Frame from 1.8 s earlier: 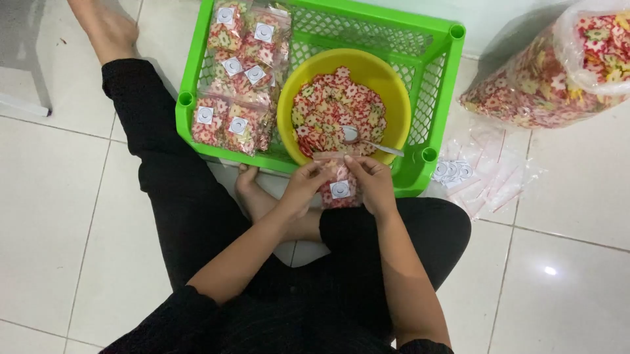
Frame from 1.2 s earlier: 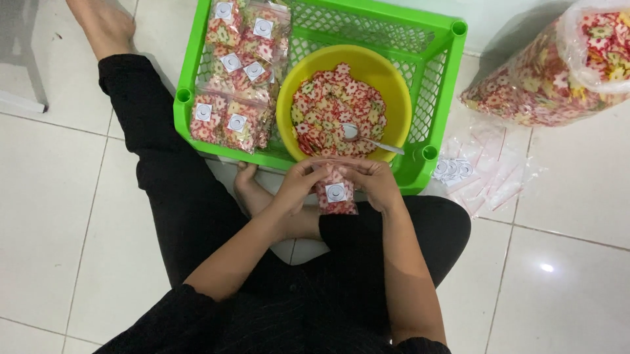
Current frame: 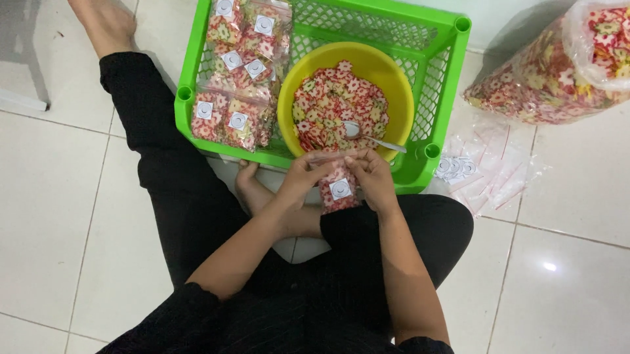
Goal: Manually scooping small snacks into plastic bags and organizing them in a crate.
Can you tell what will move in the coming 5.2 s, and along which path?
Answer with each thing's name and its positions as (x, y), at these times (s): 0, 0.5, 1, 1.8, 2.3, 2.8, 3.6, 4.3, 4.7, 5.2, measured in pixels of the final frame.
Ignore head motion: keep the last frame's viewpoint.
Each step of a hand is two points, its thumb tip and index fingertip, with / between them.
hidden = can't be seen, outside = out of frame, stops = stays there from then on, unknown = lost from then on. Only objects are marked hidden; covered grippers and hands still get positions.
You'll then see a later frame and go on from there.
left hand: (337, 163)/(334, 153) (353, 171)/(342, 159) (354, 162)/(348, 150) (352, 159)/(348, 150) (349, 157)/(346, 148) (344, 157)/(343, 150) (341, 157)/(341, 152) (346, 160)/(340, 150) (347, 163)/(342, 154) (337, 157)/(338, 154)

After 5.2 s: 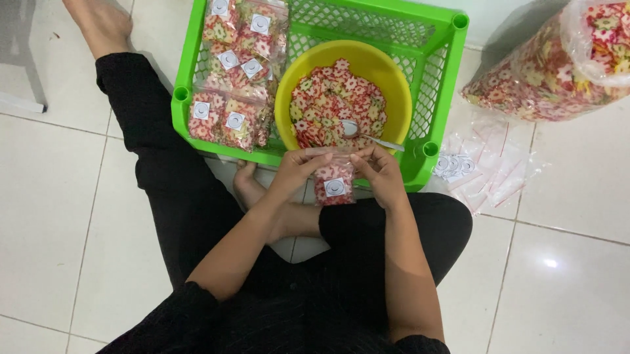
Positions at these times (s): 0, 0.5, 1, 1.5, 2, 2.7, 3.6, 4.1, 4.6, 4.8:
filled snack bag with white label: (334, 180) (329, 179) (333, 174) (332, 174) (330, 175) (329, 176) (326, 179) (333, 169) (318, 160) (318, 158)
left hand: (334, 156)/(335, 153) (329, 155)/(332, 149) (333, 156)/(335, 151) (330, 152)/(332, 155) (327, 150)/(331, 151) (322, 152)/(324, 153) (326, 161)/(320, 153) (330, 176)/(332, 165) (318, 174)/(311, 165) (320, 190)/(308, 160)
right hand: (354, 156)/(354, 156) (349, 159)/(348, 158) (349, 159)/(349, 161) (343, 159)/(344, 159) (337, 159)/(338, 160) (342, 159)/(343, 159) (330, 165)/(328, 167) (360, 135)/(350, 145) (333, 160)/(336, 154) (315, 172)/(314, 155)

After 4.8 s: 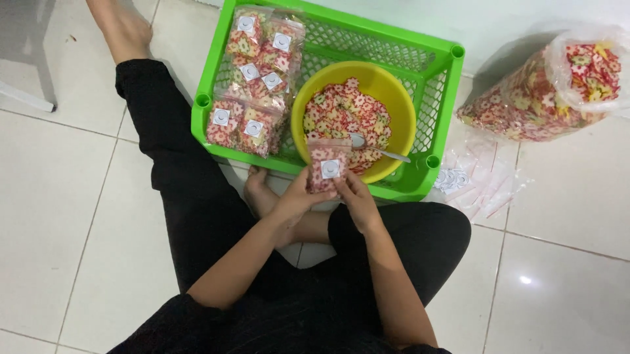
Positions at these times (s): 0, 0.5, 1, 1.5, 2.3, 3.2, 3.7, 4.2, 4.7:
filled snack bag with white label: (328, 167) (313, 158) (267, 101) (247, 79) (233, 71) stops
small clear zip bag: hidden hidden hidden hidden hidden (468, 201) (469, 196) (320, 157) (311, 158)
small clear zip bag: hidden hidden hidden hidden hidden hidden (469, 196) (328, 159) (445, 164)
left hand: (338, 195)/(325, 167) (302, 170)/(292, 155) (239, 136)/(244, 133) (239, 135)/(241, 130) (299, 168)/(303, 160) (335, 181)/(341, 170) (330, 180)/(335, 171) (321, 178)/(321, 173) (309, 171)/(310, 169)
right hand: (334, 177)/(331, 163) (308, 157)/(307, 162) (255, 109)/(266, 98) (243, 102)/(262, 87) (455, 185)/(472, 172) (468, 202)/(479, 192) (487, 212)/(485, 206) (332, 184)/(330, 182) (458, 169)/(457, 170)

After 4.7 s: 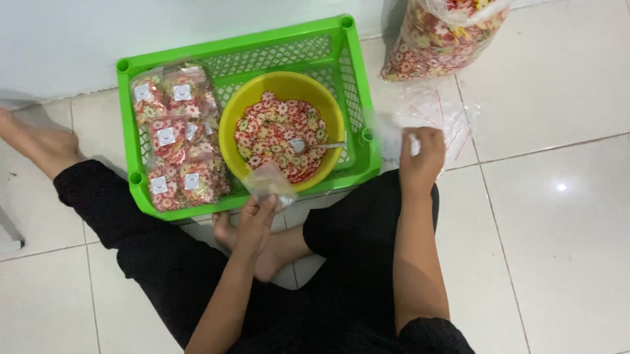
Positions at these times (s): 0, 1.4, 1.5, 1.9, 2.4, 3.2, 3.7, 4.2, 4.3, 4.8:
small clear zip bag: (269, 186) (281, 196) (283, 192) (279, 175) (253, 198) (264, 199) (270, 199) (258, 198) (264, 199) (294, 207)
left hand: (273, 198)/(273, 196) (277, 201)/(272, 174) (271, 206)/(261, 181) (254, 201)/(228, 187) (263, 198)/(265, 198) (260, 203)/(258, 206) (279, 210)/(266, 183) (272, 206)/(257, 181) (280, 209)/(264, 186) (305, 218)/(292, 192)
right hand: (408, 132)/(407, 133) (281, 209)/(285, 175) (292, 195)/(295, 158) (302, 176)/(297, 168) (264, 206)/(254, 187) (276, 202)/(266, 192) (287, 189)/(282, 181) (319, 143)/(322, 131) (322, 147)/(326, 135) (330, 140)/(332, 139)

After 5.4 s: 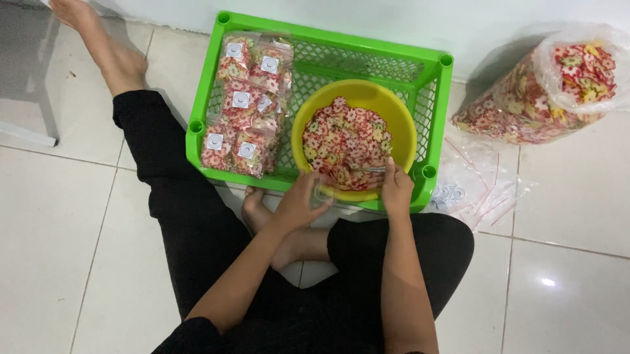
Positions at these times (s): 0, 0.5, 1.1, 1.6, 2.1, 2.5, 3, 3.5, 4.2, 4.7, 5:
small clear zip bag: (321, 193) (328, 177) (323, 184) (320, 187) (320, 187) (323, 183) (325, 183) (324, 183) stops
metal spoon: (369, 170) (377, 166) (374, 167) (364, 167) (360, 172) (374, 170) (355, 185) (348, 187) (386, 152) (353, 162) (349, 163)
left hand: (332, 206)/(323, 176) (336, 192)/(323, 170) (335, 193)/(322, 169) (329, 201)/(320, 174) (327, 202)/(320, 177) (331, 198)/(320, 174) (337, 195)/(322, 172) (337, 194)/(323, 171) (332, 199)/(321, 174) stops
right hand: (386, 158)/(376, 165) (424, 165)/(402, 165) (428, 180)/(403, 171) (381, 163)/(372, 168) (394, 163)/(376, 171) (423, 172)/(400, 175) (389, 182)/(370, 189) (382, 194)/(359, 190) (412, 169)/(400, 165) (372, 162)/(363, 163) (374, 164)/(365, 164)

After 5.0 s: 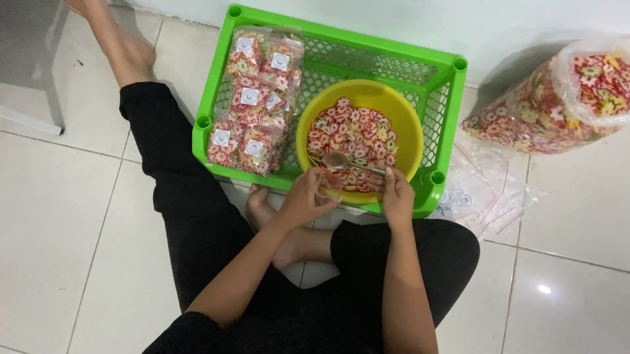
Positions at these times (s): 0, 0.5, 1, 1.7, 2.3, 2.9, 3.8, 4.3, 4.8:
metal spoon: (357, 166) (367, 149) (363, 169) (371, 176) (364, 189) (373, 161) (366, 171) (371, 173) (358, 190)
right hand: (383, 168)/(373, 167) (382, 170)/(375, 157) (393, 171)/(383, 171) (425, 178)/(401, 177) (414, 202)/(386, 193) (394, 168)/(388, 168) (394, 167)/(382, 172) (423, 176)/(399, 176) (396, 191)/(374, 192)

